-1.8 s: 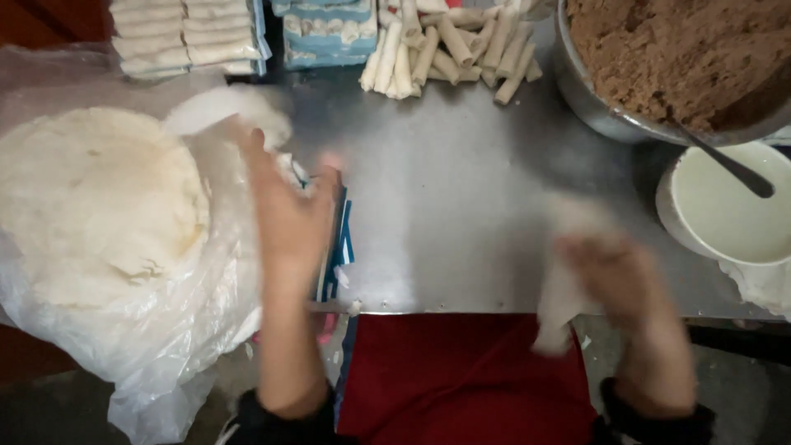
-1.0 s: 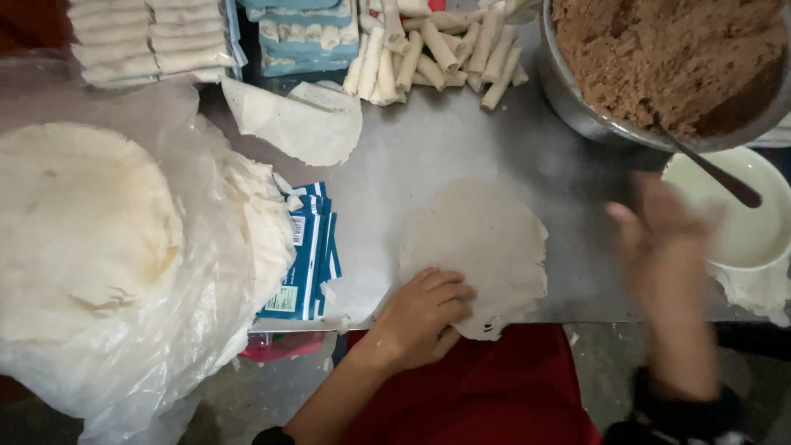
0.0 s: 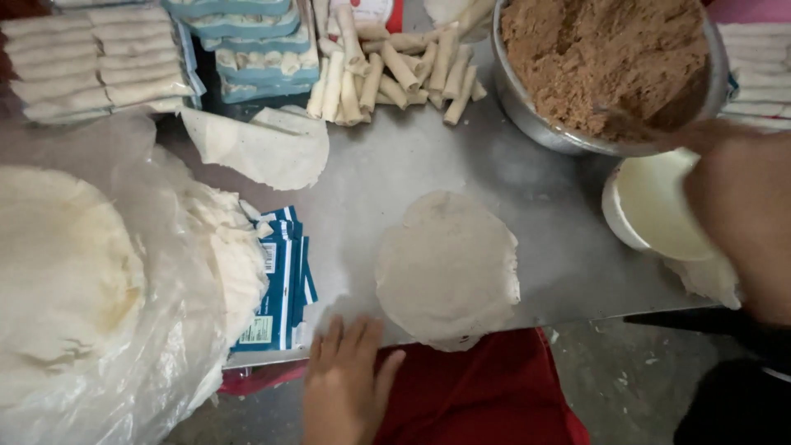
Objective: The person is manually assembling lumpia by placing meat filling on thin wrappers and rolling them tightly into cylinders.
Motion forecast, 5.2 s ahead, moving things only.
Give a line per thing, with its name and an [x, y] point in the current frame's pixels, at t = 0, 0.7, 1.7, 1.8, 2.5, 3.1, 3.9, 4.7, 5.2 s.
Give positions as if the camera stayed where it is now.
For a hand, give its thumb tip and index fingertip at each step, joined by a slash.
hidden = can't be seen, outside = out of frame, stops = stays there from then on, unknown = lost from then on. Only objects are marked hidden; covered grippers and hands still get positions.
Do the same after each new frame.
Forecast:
thin lumpia wrapper: [447, 268] [448, 266] [448, 245] [449, 245] [455, 252] [456, 242] [450, 229] [454, 206] [451, 169]
metal spoon: [643, 126] [658, 140] [645, 115] [642, 116] [659, 128] stops
left hand: [398, 353]/[381, 325] [440, 331]/[455, 325] [490, 285]/[481, 265] [490, 284]/[479, 262] [419, 292]/[429, 286] [446, 292]/[457, 273] [432, 246]/[436, 244] [453, 231]/[438, 185] [435, 185]/[440, 159]
right hand: [705, 168]/[669, 130] [707, 160]/[687, 137] [696, 157]/[696, 156] [696, 157]/[696, 156] [495, 288]/[482, 283] [476, 290]/[463, 274] [462, 248]/[467, 252] [454, 205]/[460, 208] [464, 168]/[456, 158]

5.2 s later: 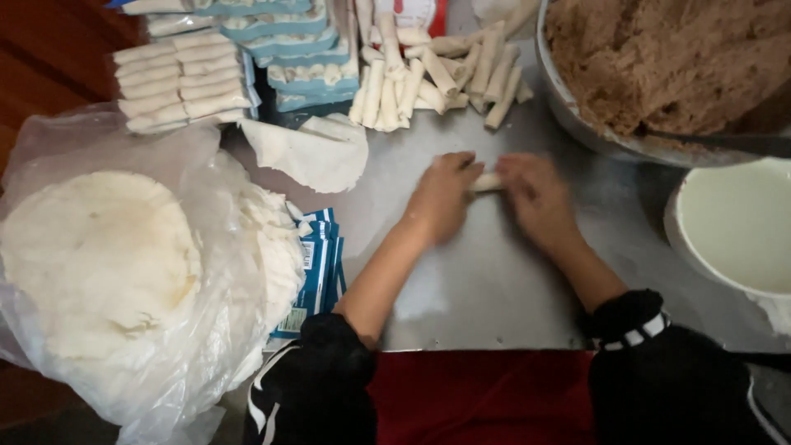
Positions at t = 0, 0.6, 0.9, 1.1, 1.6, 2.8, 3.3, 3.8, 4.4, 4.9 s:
thin lumpia wrapper: [487, 182] [425, 78] [425, 78] [425, 78] [425, 78] hidden hidden hidden hidden hidden
thin lumpia wrapper: [311, 152] [311, 152] [348, 158] [418, 248] [478, 266] [479, 281] [473, 281] [492, 254] [479, 272] [477, 276]
metal spoon: [719, 141] [719, 141] [719, 141] [719, 141] [719, 141] outside [531, 290] [689, 102] [718, 171] [718, 171]
left hand: [475, 195]/[481, 168] [388, 127]/[371, 105] [335, 155]/[340, 158] [442, 197]/[435, 186] [526, 341]/[512, 264] [467, 349]/[478, 335] [464, 345]/[470, 341] [473, 271]/[467, 253] [479, 317]/[484, 310] [439, 317]/[445, 302]
right hand: [503, 179]/[496, 169] [508, 178]/[507, 166] [502, 176]/[497, 171] [514, 178]/[487, 179] [630, 229]/[643, 193] [776, 168]/[728, 147] [599, 284]/[568, 280] [756, 208]/[733, 209] [501, 319]/[495, 316] [531, 315]/[516, 297]

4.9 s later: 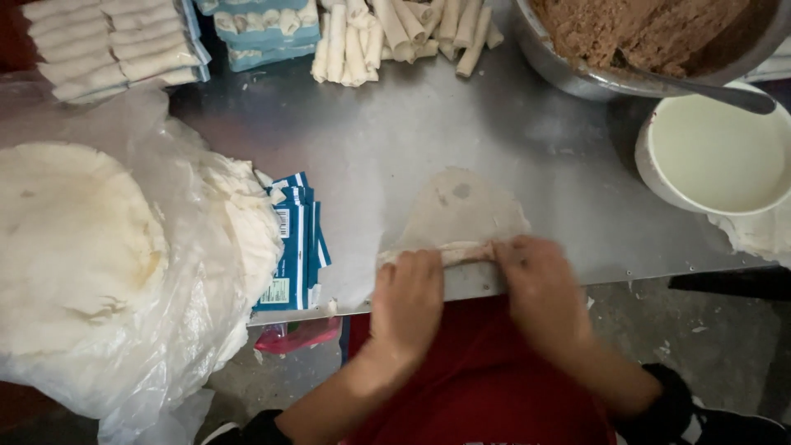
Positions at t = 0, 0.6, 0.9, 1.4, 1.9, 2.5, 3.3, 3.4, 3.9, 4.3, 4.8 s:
thin lumpia wrapper: [457, 231] [456, 222] [459, 215] [454, 213] [454, 194] [430, 186] [384, 111] stops
stack of round wrappers: [68, 241] [68, 241] [68, 241] [68, 241] [68, 241] [68, 241] outside outside [117, 251] [278, 260] [312, 249]
left hand: [424, 276]/[428, 260] [444, 248]/[452, 243] [441, 237]/[452, 224] [440, 198]/[445, 195] [429, 204]/[445, 183] [436, 164]/[440, 169] outside outside [88, 281]/[101, 247] [286, 254]/[320, 272] [274, 217]/[290, 206]
right hand: [513, 263]/[498, 248] [479, 256]/[466, 253] [476, 232]/[464, 224] [463, 214]/[467, 212] [461, 191]/[467, 193] [456, 184]/[451, 177] [492, 160]/[485, 152] [493, 164]/[486, 154] [460, 200]/[451, 187] [384, 248]/[366, 247] [358, 229]/[369, 181]

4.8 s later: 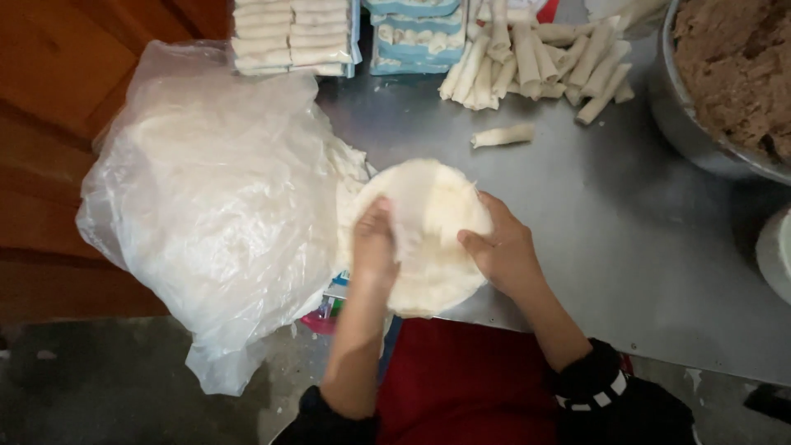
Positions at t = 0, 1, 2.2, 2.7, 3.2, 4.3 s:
thin lumpia wrapper: [408, 222] [98, 330] [492, 247] [566, 267] [558, 283] [582, 270]
stack of round wrappers: [423, 237] [409, 225] [416, 212] stops
left hand: [382, 202]/[398, 197] [348, 208]/[343, 185] [465, 247]/[469, 215] [496, 302]/[541, 289] [518, 331]/[554, 315] [529, 308]/[544, 300]
right hand: [456, 234]/[476, 194] [457, 230]/[476, 193] [537, 220]/[535, 213] [701, 298]/[674, 257] [581, 281]/[574, 236] [569, 357]/[550, 319]

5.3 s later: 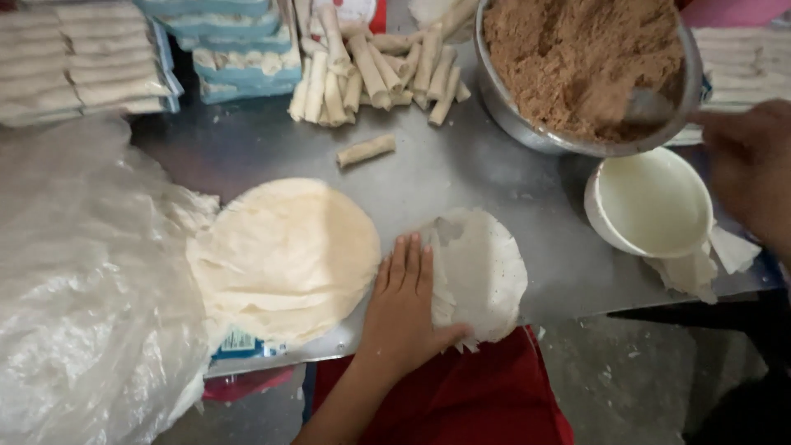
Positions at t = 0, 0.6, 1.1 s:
thin lumpia wrapper: [472, 276] [472, 276] [478, 247]
metal spoon: [674, 112] [492, 279] [620, 120]
left hand: [472, 325]/[427, 245] [477, 332]/[426, 239] [444, 264]/[450, 255]
right hand: [661, 173]/[668, 139] [535, 277]/[514, 273] [651, 129]/[646, 127]

